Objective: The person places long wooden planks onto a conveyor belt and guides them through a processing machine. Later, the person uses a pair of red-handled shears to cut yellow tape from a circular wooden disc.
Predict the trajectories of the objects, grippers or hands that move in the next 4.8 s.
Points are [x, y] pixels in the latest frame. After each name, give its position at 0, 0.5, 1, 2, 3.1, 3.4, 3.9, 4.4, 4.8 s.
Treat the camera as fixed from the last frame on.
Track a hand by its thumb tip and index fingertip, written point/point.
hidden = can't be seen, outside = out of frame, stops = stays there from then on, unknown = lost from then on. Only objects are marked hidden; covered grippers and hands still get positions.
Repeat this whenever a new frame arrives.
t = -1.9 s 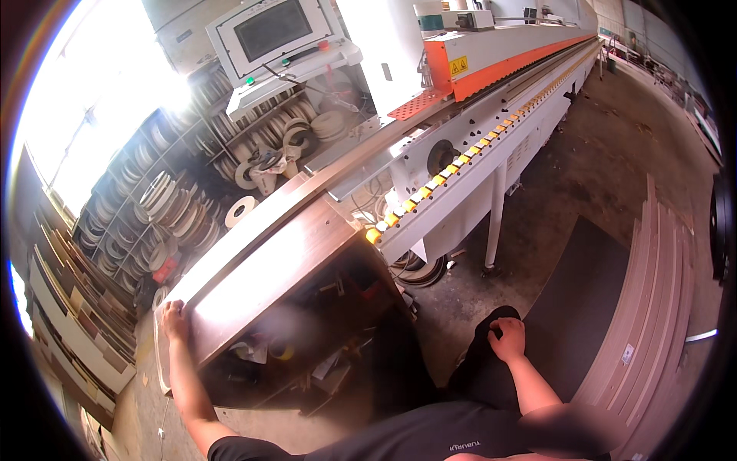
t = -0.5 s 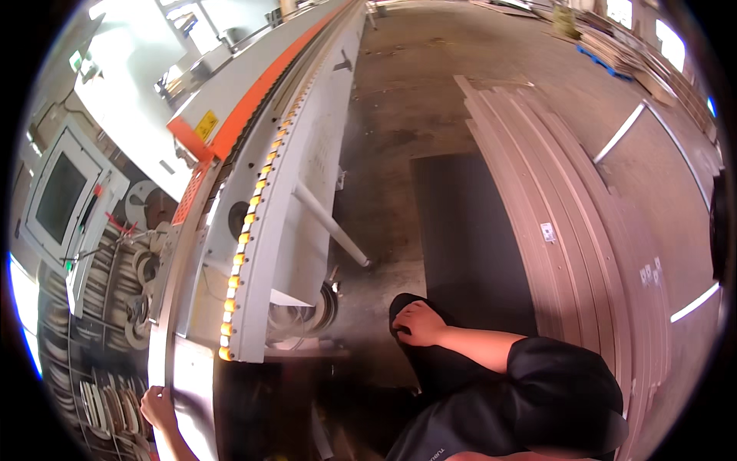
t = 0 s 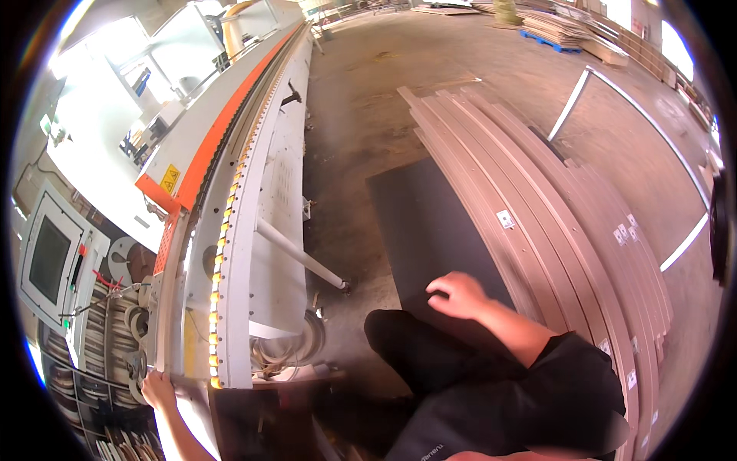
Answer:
long wooden plank: [172, 265] [178, 237] [174, 251] hidden hidden hidden hidden hidden hidden
long wooden plank: [585, 258] [593, 266] [596, 251] [346, 236] [274, 412] [201, 408] [171, 406] [163, 389] [164, 374]
left hand: [163, 375]/[160, 378] [165, 348]/[158, 338] [173, 348]/[164, 338] [248, 359]/[232, 353] [297, 440]/[266, 416] [215, 445]/[203, 432] [179, 382]/[161, 372] [170, 337]/[152, 335] [170, 329]/[151, 328]
right hand: [435, 300]/[434, 289] [591, 283]/[608, 268] [599, 274]/[615, 255] [566, 247]/[582, 216] [310, 321]/[286, 320] [323, 347]/[304, 334] [387, 352]/[378, 340] [384, 346]/[380, 339] [381, 348]/[378, 341]

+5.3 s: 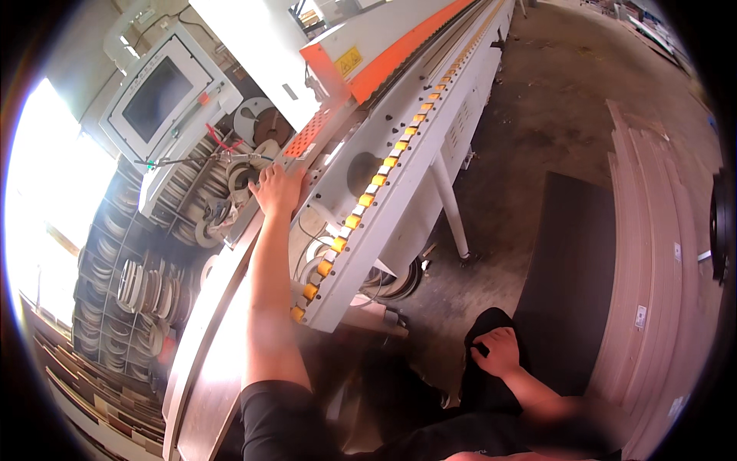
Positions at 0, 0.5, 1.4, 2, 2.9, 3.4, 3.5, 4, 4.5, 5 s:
long wooden plank: [259, 219] [256, 227] [248, 241] [266, 216] [273, 211] [294, 180] [296, 176] [312, 149] [318, 145] hidden
left hand: [301, 170]/[276, 167] [270, 220]/[244, 211] [262, 234]/[236, 228] [259, 244]/[237, 232] [226, 298]/[205, 278] [252, 251]/[227, 232] [259, 242]/[232, 223] [284, 193]/[261, 184] [281, 186]/[264, 179] [275, 196]/[263, 187]
right hand: [476, 349]/[478, 343] [480, 346]/[482, 343] [481, 349]/[483, 345] [486, 346]/[487, 343] [477, 351]/[480, 348] [480, 350]/[482, 347] [479, 351]/[482, 347] [498, 352]/[501, 343] [605, 384]/[628, 371] [615, 378]/[627, 370]

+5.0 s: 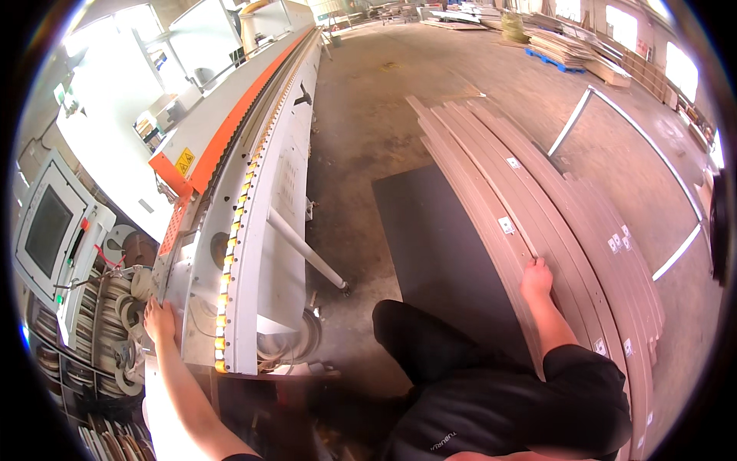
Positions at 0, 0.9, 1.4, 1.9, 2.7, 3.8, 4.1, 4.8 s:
long wooden plank: [526, 242] [559, 207] [625, 85] hidden [369, 197] [254, 408] [207, 419] [161, 390]
left hand: [165, 302]/[152, 298] [167, 335]/[158, 327] [166, 335]/[159, 328] [169, 334]/[164, 328] [239, 384]/[214, 385] [278, 444]/[234, 423] [226, 442]/[202, 425] [174, 345]/[151, 336]
right hand: [529, 278]/[534, 266] [571, 244]/[580, 209] [632, 99]/[644, 54] unknown

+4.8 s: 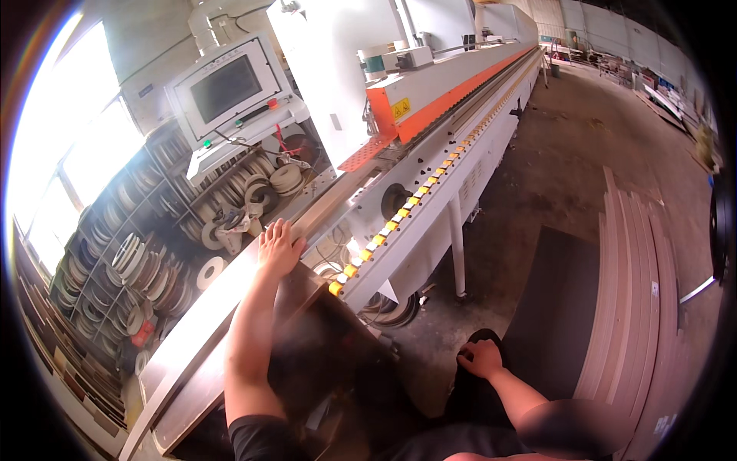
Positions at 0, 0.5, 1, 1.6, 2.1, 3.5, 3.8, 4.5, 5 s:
long wooden plank: [259, 263] [267, 247] [289, 228] [303, 211] [280, 241] [285, 241] [298, 232] [320, 207] [345, 185]
left hand: [303, 240]/[288, 220] [313, 220]/[294, 206] [327, 206]/[307, 193] [323, 208]/[302, 196] [266, 265]/[245, 249] [200, 339]/[186, 315] [219, 319]/[199, 296] [266, 269]/[238, 252] [301, 232]/[271, 217]

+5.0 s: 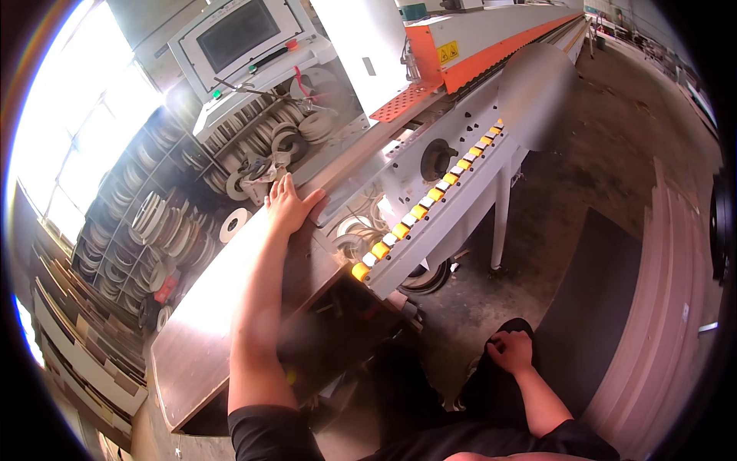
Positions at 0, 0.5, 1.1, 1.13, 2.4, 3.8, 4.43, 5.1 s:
long wooden plank: [374, 138] [401, 121] hidden hidden hidden hidden hidden hidden
left hand: [320, 193]/[286, 174] [362, 159]/[328, 146] [334, 166]/[306, 165] [334, 166]/[306, 166] [333, 191]/[310, 175] [416, 432]/[424, 421] [356, 428]/[364, 418] [350, 440]/[347, 431]
right hand: [491, 346]/[496, 342] [492, 347]/[497, 343] [490, 343]/[496, 342] [490, 341]/[496, 340] outside outside outside unknown

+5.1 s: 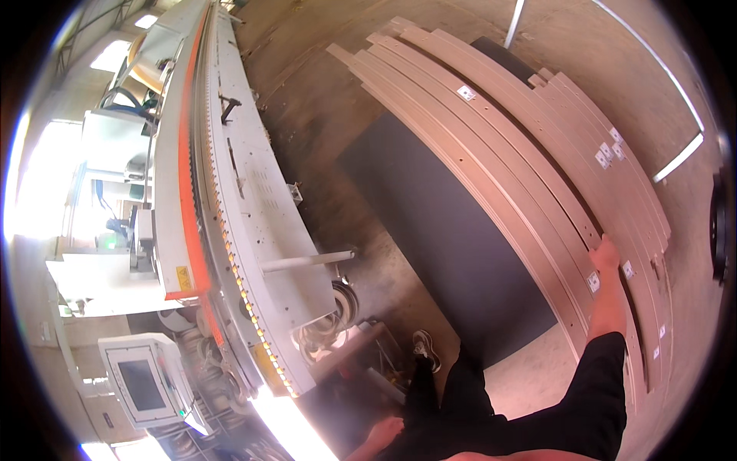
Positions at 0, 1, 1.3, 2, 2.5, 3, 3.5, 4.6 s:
long wooden plank: [553, 188] [535, 166] [482, 201] hidden [629, 435] [499, 451] [379, 421] [299, 378]
left hand: [402, 423]/[401, 420] [420, 420]/[422, 413] [427, 417]/[427, 409] [426, 460]/[426, 451] outside outside outside outside
right hand: [594, 252]/[606, 237] [593, 289]/[606, 292] [520, 384]/[542, 380] unknown

